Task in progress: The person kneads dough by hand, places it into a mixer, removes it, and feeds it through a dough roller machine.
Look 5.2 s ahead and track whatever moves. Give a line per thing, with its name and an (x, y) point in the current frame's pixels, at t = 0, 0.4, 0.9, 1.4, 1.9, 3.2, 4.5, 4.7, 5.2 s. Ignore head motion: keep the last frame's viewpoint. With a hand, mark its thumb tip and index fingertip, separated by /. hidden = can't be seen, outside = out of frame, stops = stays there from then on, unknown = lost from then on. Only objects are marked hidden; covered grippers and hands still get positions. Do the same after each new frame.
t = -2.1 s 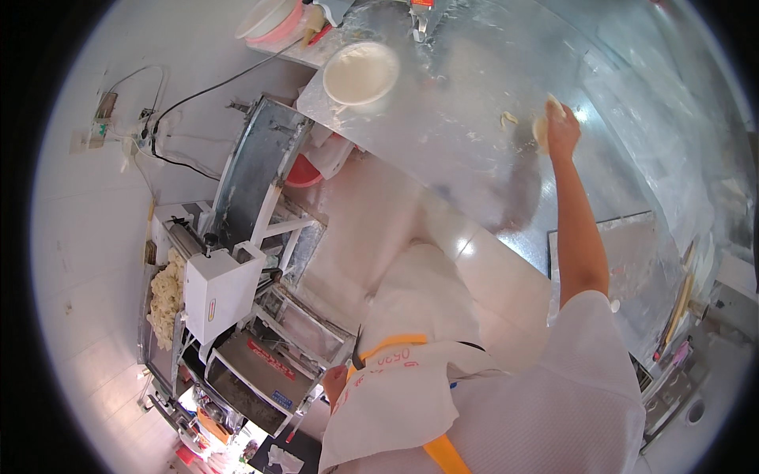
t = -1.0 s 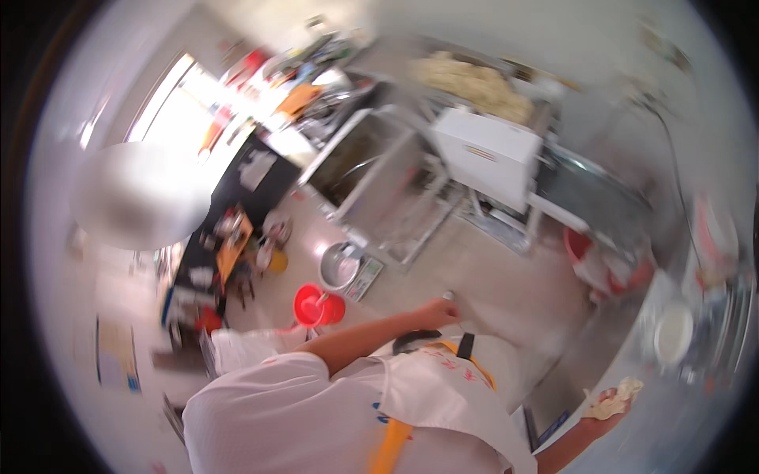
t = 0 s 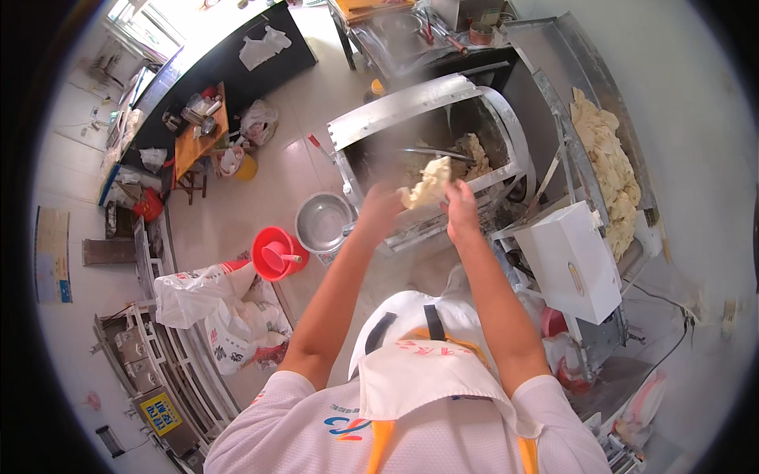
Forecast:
left hand: (403, 195)/(400, 186) (382, 273)/(383, 272) (397, 305)/(397, 304) (394, 326)/(395, 325) (401, 327)/(403, 326) (358, 187)/(355, 200) (357, 193)/(354, 205) stops
right hand: (449, 186)/(454, 181) (470, 172)/(472, 164) (466, 165)/(463, 155) (477, 170)/(473, 164) (479, 171)/(478, 167) (484, 189)/(486, 189) (483, 192)/(482, 194) (481, 200)/(480, 199) (460, 197)/(461, 198)

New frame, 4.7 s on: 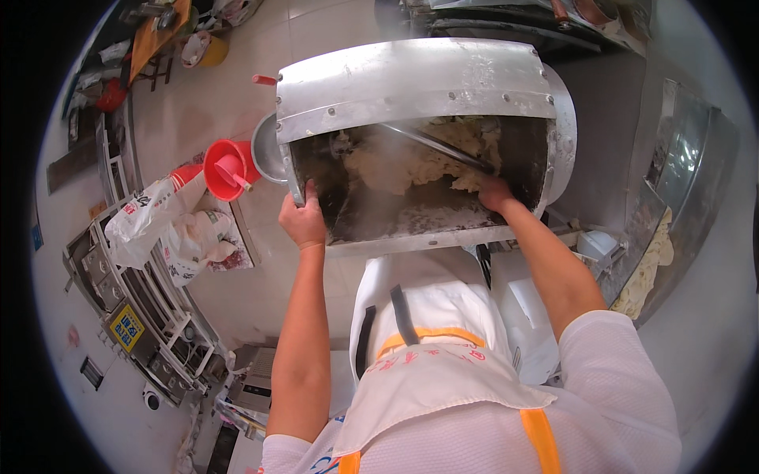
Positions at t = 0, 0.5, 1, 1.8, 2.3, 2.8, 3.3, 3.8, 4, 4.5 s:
metal mixer lid with white knob: hidden hidden hidden hidden hidden (324, 441) (320, 415) (344, 432) (382, 438) (378, 424)
left hand: (312, 181)/(307, 192) (308, 186)/(303, 195) (323, 159)/(315, 162) (315, 291)/(311, 289) (309, 315)/(308, 305) (325, 313)/(323, 309) (356, 362)/(353, 355) (362, 407)/(359, 401) (374, 438)/(371, 426) (309, 353)/(314, 347)
right hand: (480, 193)/(479, 188) (456, 178)/(458, 176) (482, 261)/(492, 267) (428, 369)/(430, 367) (385, 389)/(385, 390) (339, 419)/(334, 414) (298, 413)/(298, 407) (320, 437)/(323, 432) (356, 448)/(360, 443) (397, 411)/(410, 406)

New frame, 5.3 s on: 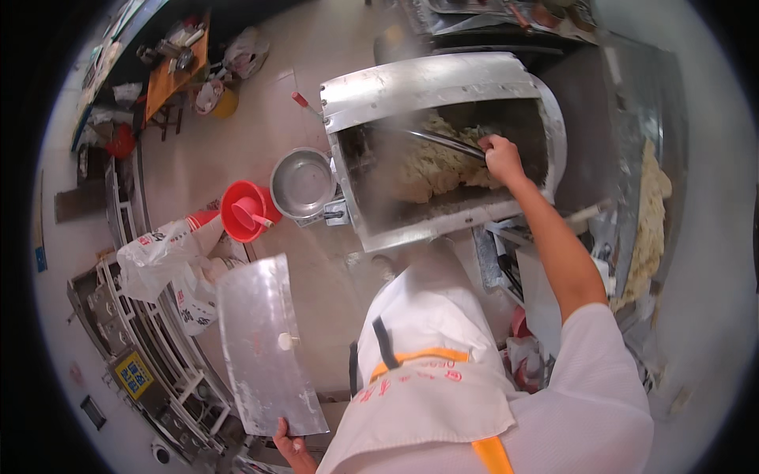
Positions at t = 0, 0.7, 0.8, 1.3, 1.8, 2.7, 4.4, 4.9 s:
metal mixer lid with white knob: (266, 347) (368, 391) (372, 392) (362, 378) (370, 379) (369, 375) (357, 376) (318, 376)
left hand: (283, 425)/(281, 416) (381, 446)/(373, 439) (380, 444)/(375, 441) (360, 427)/(361, 426) (370, 429)/(369, 429) (361, 413)/(362, 415) (361, 435)/(353, 432) (330, 457)/(309, 448)
right hand: (484, 147)/(477, 145) (418, 120)/(421, 120) (419, 118)/(422, 119) (450, 137)/(459, 145) (446, 145)/(448, 142) (454, 152)/(454, 146) (503, 138)/(496, 124) (484, 156)/(481, 122)

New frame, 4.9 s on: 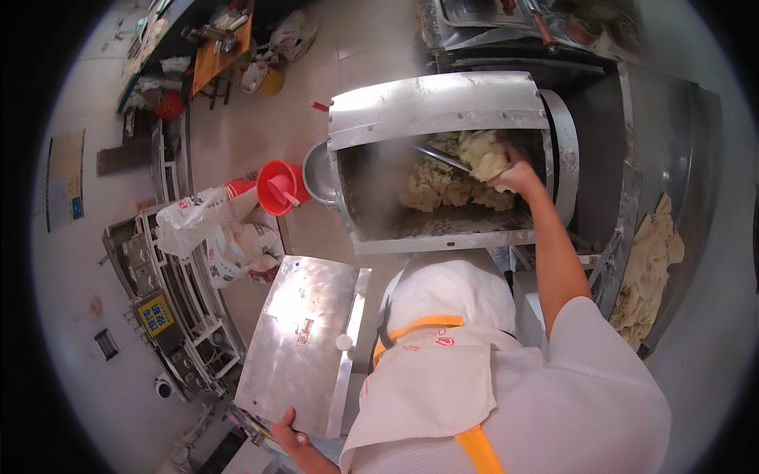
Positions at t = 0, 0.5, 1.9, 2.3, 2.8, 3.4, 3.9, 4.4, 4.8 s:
metal mixer lid with white knob: (304, 344) (297, 355) (264, 334) (275, 261) (314, 230) (309, 235) (272, 270) (329, 270) (437, 216)
large lump of dough: (484, 155) (493, 165) (485, 191) (698, 321) (648, 280) stops
handful of dough: hidden hidden hidden hidden hidden (686, 282) (591, 278) hidden hidden
left hand: (292, 411)/(279, 399) (263, 423)/(253, 408) (217, 411)/(212, 399) (201, 336)/(197, 323) (204, 289)/(202, 276) (212, 293)/(214, 283) (200, 340)/(199, 324) (239, 303)/(239, 292) (350, 232)/(348, 226)
right hand: (491, 180)/(498, 143) (508, 169)/(509, 151) (510, 202)/(509, 174) (712, 350)/(723, 329) (674, 269)/(681, 274) (694, 268)/(690, 268) (596, 298)/(602, 250) (466, 233)/(462, 221) (538, 241)/(541, 233)

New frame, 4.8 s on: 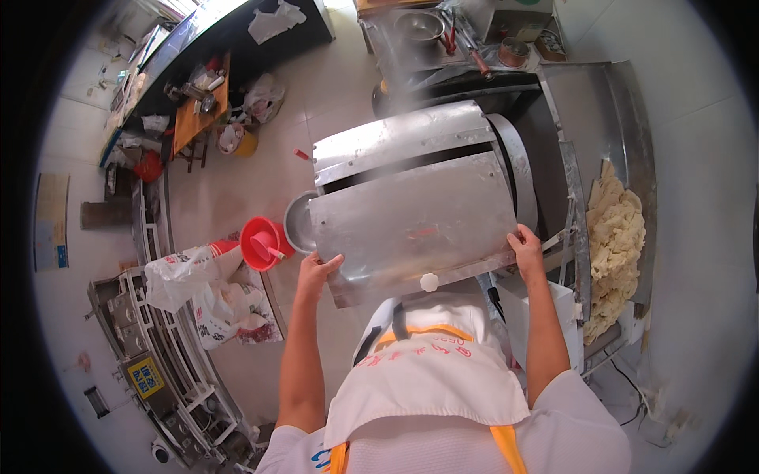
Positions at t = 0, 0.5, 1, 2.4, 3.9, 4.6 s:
metal mixer lid with white knob: (415, 228) (426, 202) (419, 203) (460, 239) stops
left hand: (341, 255)/(338, 253) (354, 227)/(341, 230) (352, 234)/(344, 230) (634, 209)/(621, 179) (603, 291)/(617, 278) (629, 242)/(647, 238)
right hand: (507, 237)/(507, 229) (508, 218)/(520, 201) (501, 213)/(517, 195) (556, 409)/(558, 406) (586, 331)/(617, 309) (620, 268)/(629, 260)

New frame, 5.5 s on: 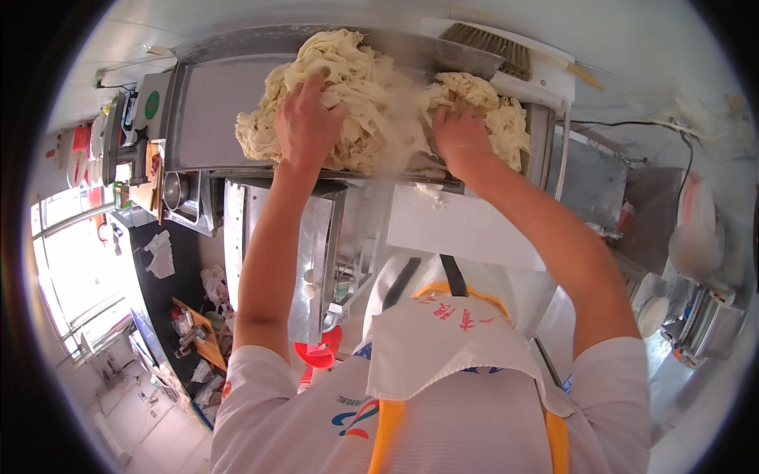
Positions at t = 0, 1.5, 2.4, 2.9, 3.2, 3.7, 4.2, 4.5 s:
pink plastic water scoop: (318, 350) (318, 350) (318, 350) (318, 350) (318, 350) (317, 354) (311, 354) (303, 357)
left hand: (334, 105)/(327, 83) (377, 146)/(379, 101) (400, 247)/(393, 232) (423, 378)/(423, 376) (408, 372)/(416, 374) (400, 374)/(421, 379) (393, 372)/(415, 377) (394, 370)/(416, 376)
right hand: (455, 142)/(450, 110) (434, 132)/(432, 108) (414, 160)/(428, 156) (393, 360)/(393, 354) (357, 369)/(358, 364) (330, 336)/(324, 330) (325, 344)/(324, 339) (320, 346)/(315, 341)

